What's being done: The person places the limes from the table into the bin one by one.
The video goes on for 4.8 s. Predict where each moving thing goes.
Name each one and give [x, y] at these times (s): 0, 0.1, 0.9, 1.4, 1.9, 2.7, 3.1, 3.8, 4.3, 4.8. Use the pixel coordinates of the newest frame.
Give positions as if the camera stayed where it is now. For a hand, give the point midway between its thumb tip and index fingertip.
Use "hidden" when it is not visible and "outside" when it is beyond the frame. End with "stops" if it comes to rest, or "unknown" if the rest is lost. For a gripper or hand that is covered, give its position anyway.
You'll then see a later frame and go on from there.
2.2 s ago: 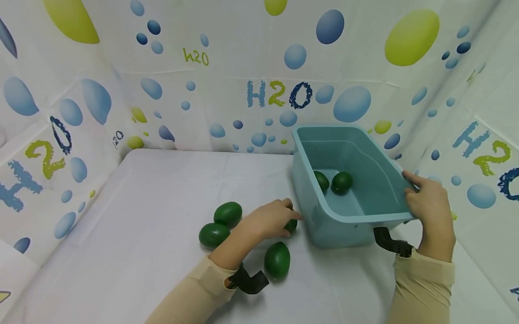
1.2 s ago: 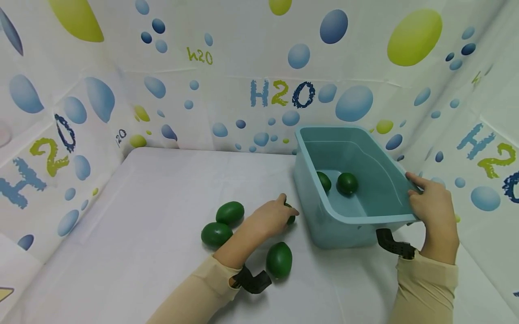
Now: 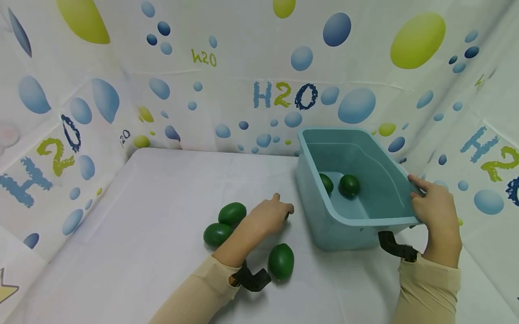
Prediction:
green lime: [285, 213] [284, 213] [282, 214] [282, 207] [282, 193] [283, 177] [282, 170] [287, 163] [296, 163] [308, 171]
left hand: [282, 215] [281, 215] [280, 215] [281, 208] [281, 194] [281, 176] [281, 170] [283, 163] [290, 166] [303, 174]

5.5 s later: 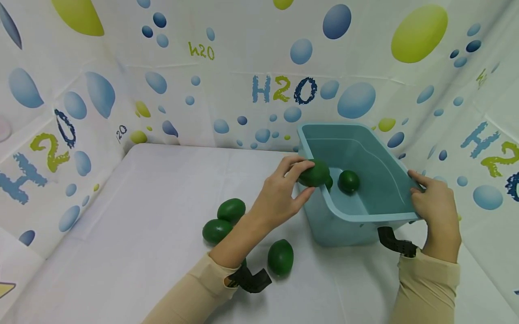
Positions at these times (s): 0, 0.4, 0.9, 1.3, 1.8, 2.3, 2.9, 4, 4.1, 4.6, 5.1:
green lime: [314, 173] [316, 174] [318, 175] [322, 176] [323, 176] [328, 177] [331, 177] [338, 199] stops
left hand: [307, 177] [309, 178] [314, 179] [320, 183] [319, 184] [322, 189] [325, 192] [320, 200] [319, 200] [311, 199] [303, 217]

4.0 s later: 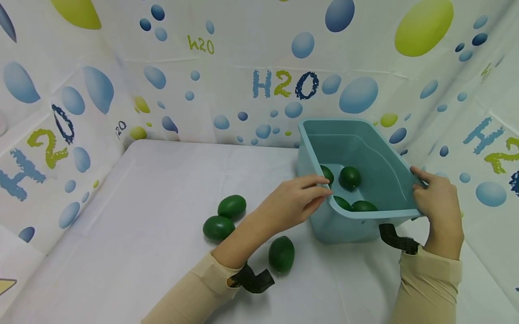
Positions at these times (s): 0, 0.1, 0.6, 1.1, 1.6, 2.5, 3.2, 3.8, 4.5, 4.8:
green lime: [281, 255] [281, 255] [281, 255] [281, 255] [281, 255] [282, 256] [280, 259] [280, 259] [285, 227] [284, 211]
left hand: [321, 197] [320, 197] [312, 197] [304, 214] [299, 239] [287, 256] [287, 266] [285, 266] [287, 231] [286, 215]

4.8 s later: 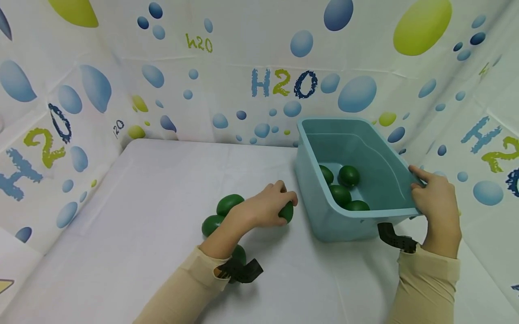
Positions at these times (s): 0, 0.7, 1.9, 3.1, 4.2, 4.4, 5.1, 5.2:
green lime: [283, 211] [277, 182] [280, 160] [304, 166] [317, 174] [318, 177] [322, 178] [323, 179]
left hand: [285, 214] [278, 180] [276, 158] [299, 167] [309, 179] [311, 182] [316, 185] [316, 186]

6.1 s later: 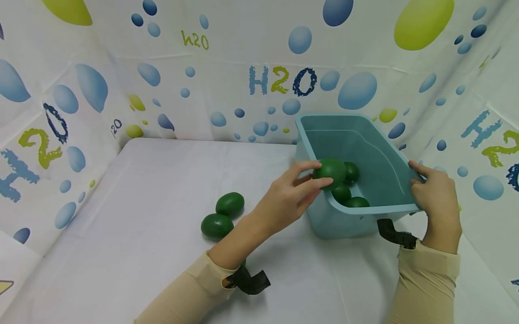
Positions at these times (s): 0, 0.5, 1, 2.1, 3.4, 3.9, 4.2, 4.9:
green lime: [230, 204] [230, 204] [230, 204] [230, 204] [230, 204] [235, 205] [235, 205] [242, 197]
left hand: [319, 187] [322, 191] [314, 189] [263, 185] [236, 202] [236, 206] [236, 206] [241, 198]

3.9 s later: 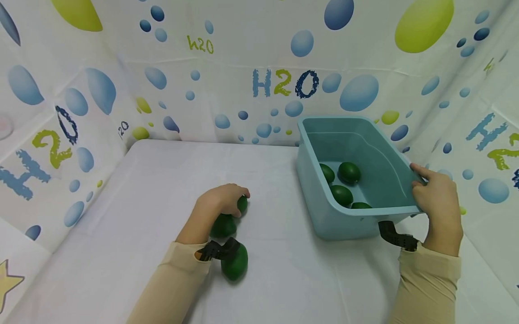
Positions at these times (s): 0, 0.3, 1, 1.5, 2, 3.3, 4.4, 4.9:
green lime: [237, 205] [236, 206] [244, 198] [253, 186] [257, 190] [267, 180] [272, 160] [272, 153]
left hand: [239, 206] [239, 207] [244, 199] [253, 187] [258, 192] [267, 180] [267, 160] [266, 155]

